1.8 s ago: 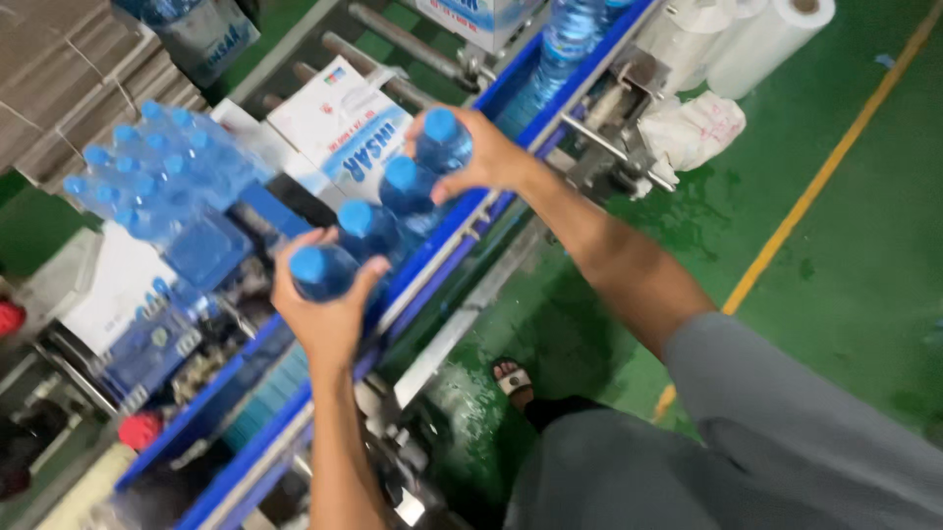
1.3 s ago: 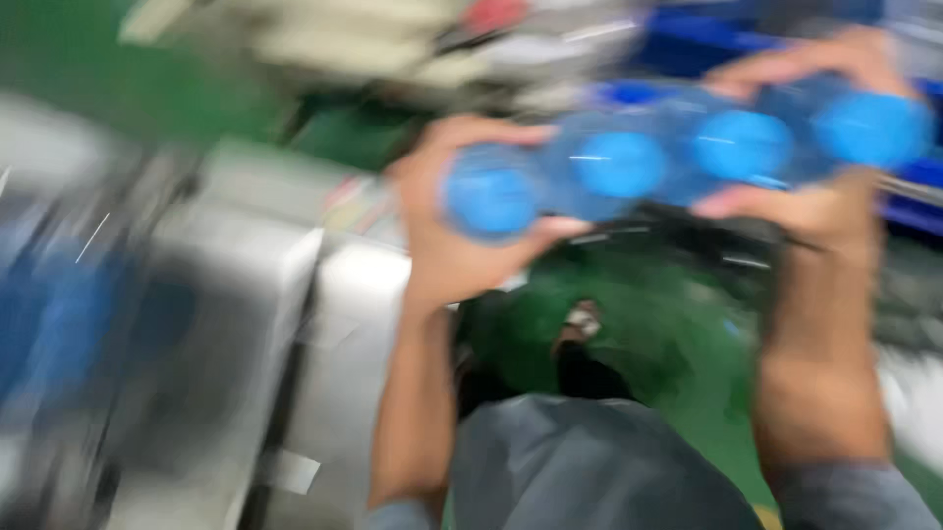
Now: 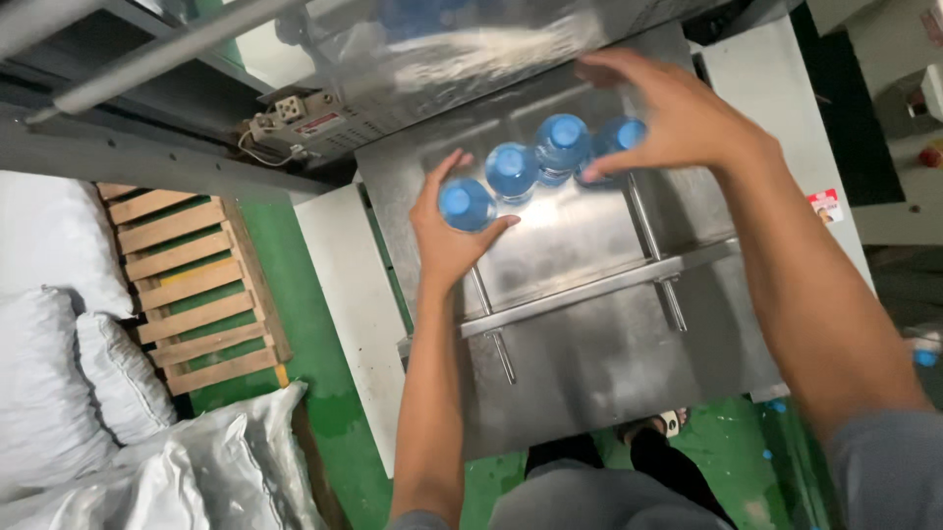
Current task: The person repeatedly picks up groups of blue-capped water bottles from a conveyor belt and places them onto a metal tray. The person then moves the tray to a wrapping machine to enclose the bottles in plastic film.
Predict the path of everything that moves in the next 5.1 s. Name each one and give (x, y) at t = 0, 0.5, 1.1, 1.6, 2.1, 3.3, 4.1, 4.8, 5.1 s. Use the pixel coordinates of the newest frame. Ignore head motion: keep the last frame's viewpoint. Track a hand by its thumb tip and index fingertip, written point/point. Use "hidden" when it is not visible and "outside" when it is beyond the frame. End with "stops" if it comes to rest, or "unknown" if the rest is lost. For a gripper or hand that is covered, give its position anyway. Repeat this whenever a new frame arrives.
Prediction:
row of four blue-capped water bottles: (536, 163) (488, 162) hidden hidden (453, 227) stops
row of four blue-capped water bottles: hidden hidden outside outside outside (481, 259) hidden hidden (483, 308)
left hand: (522, 226)/(460, 159) (481, 228)/(448, 111) outside outside outside (449, 315)/(399, 289) outside outside outside
right hand: (594, 193)/(583, 67) (522, 189)/(471, 74) outside outside unknown

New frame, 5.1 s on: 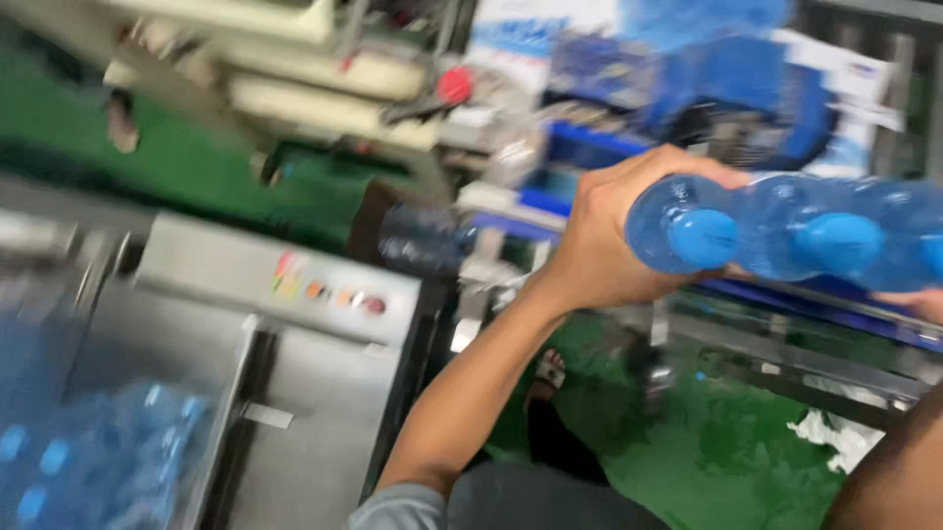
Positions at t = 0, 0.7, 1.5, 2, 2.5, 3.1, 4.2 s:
row of four blue-capped water bottles: (847, 231) (204, 473) (212, 466) hidden hidden hidden hidden
row of four blue-capped water bottles: hidden hidden hidden outside (933, 267) (815, 236) (129, 445)
left hand: (741, 273)/(735, 199) (205, 523)/outside (202, 528)/outside (658, 295)/(639, 220) (885, 280)/(867, 218) (698, 274)/(673, 188) (194, 494)/(101, 498)
right hand: (834, 280)/(845, 221) (246, 464)/(225, 418) (454, 281)/(443, 266) outside outside (839, 292)/outside (188, 431)/(121, 362)

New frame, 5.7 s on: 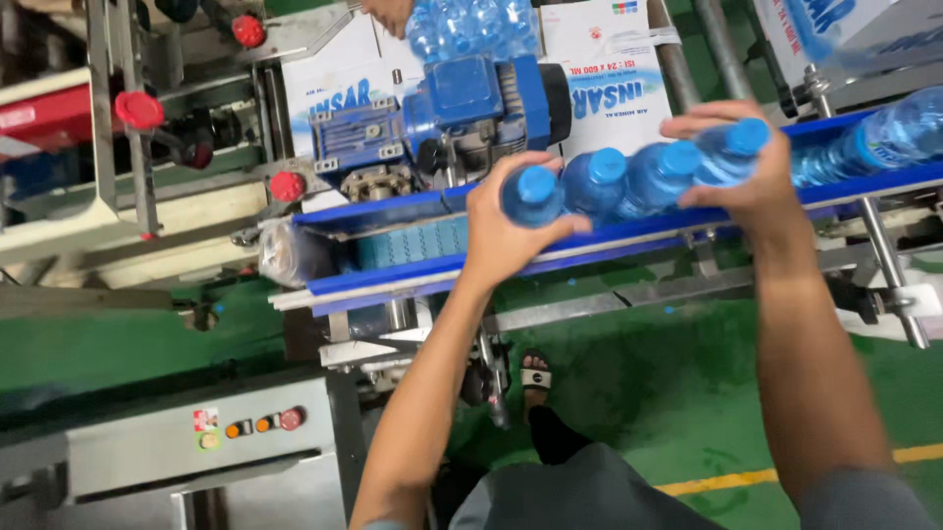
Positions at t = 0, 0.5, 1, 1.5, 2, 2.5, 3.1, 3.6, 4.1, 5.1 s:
row of four blue-capped water bottles: (631, 178) (187, 482) outside outside outside stops
row of four blue-capped water bottles: hidden hidden hidden hidden hidden (726, 186) (652, 212) outside outside outside
left hand: (585, 231)/(544, 160) outside/(112, 514) outside outside outside (557, 284)/(513, 192) (600, 268)/(558, 200) outside outside outside
right hand: (680, 213)/(695, 119) (444, 350)/(385, 280) outside outside outside/(233, 517) (916, 161)/(931, 167) (713, 249)/(716, 148) unknown

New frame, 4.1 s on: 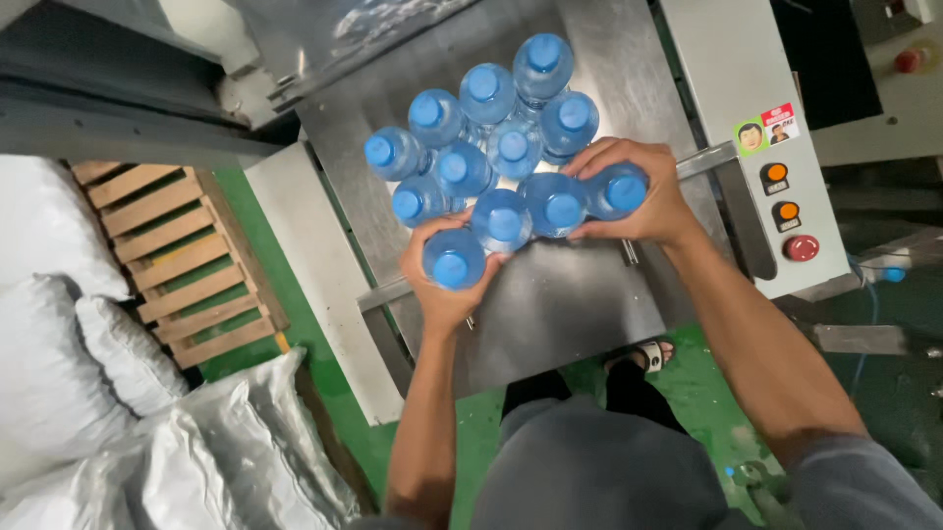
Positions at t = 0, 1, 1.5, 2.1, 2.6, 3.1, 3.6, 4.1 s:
row of four blue-capped water bottles: hidden hidden outside outside outside (578, 168) (444, 137) (749, 251)
left hand: (511, 260)/(462, 232) (488, 284)/(418, 262) outside outside outside (536, 233)/(487, 175) (457, 190)/(416, 158) (567, 292)/(504, 281)
right hand: (571, 242)/(587, 186) (788, 224)/(772, 210) outside outside outside (626, 200)/(639, 103) (528, 166)/(525, 96) (758, 349)/(770, 315)

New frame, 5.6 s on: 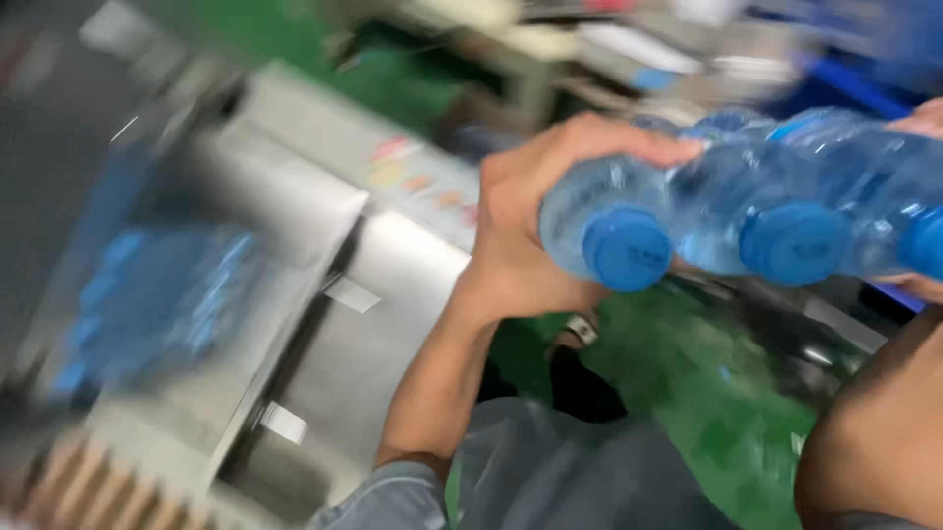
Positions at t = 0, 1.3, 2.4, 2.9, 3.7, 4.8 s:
row of four blue-capped water bottles: (796, 206) (225, 323) (225, 323) (225, 323) (225, 323) hidden
row of four blue-capped water bottles: hidden outside (330, 298) (240, 368) (291, 388) hidden
left hand: (674, 254)/(654, 168) (396, 309)/(362, 287) (281, 367)/(255, 332) (275, 389)/(233, 389) (330, 384)/(291, 346) (552, 269)/(500, 179)
right hand: (873, 271)/(871, 217) (502, 300)/(523, 259) (417, 293)/(374, 244) (281, 365)/(264, 327) (510, 256)/(497, 236) (710, 223)/(716, 126)

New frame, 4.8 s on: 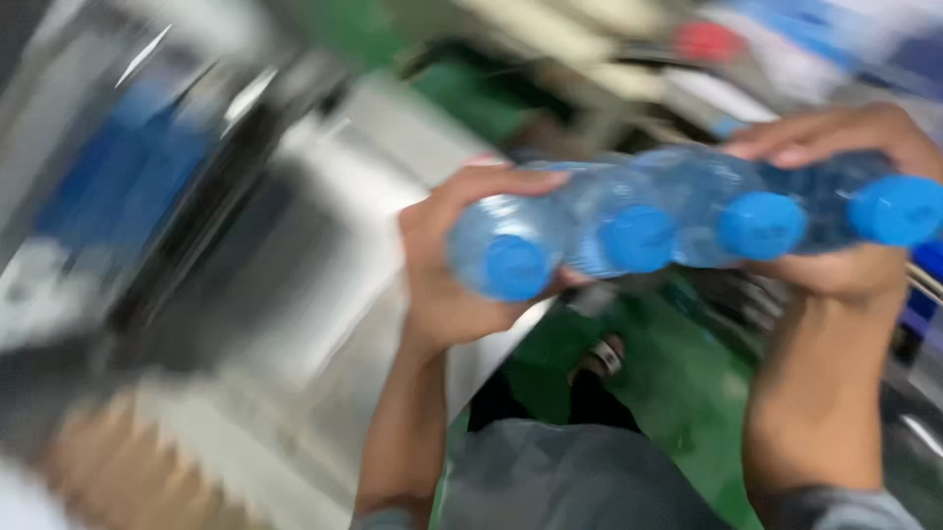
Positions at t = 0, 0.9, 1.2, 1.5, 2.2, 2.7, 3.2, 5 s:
row of four blue-capped water bottles: (678, 218) (168, 305) (190, 293) (201, 289) hidden hidden (124, 416) hidden
row of four blue-capped water bottles: hidden hidden hidden hidden outside outside (451, 342) (329, 352)
left hand: (588, 287)/(549, 191) (239, 324)/(188, 317) (241, 321)/(195, 306) (250, 319)/(203, 309) (498, 359)/(460, 259) outside (427, 410)/(366, 355) (563, 380)/(526, 329)
right hand: (749, 266)/(768, 169) (282, 280)/(255, 237) (284, 276)/(267, 237) (293, 273)/(265, 231) (605, 369)/(648, 334) outside (593, 304)/(570, 238) (735, 406)/(782, 390)

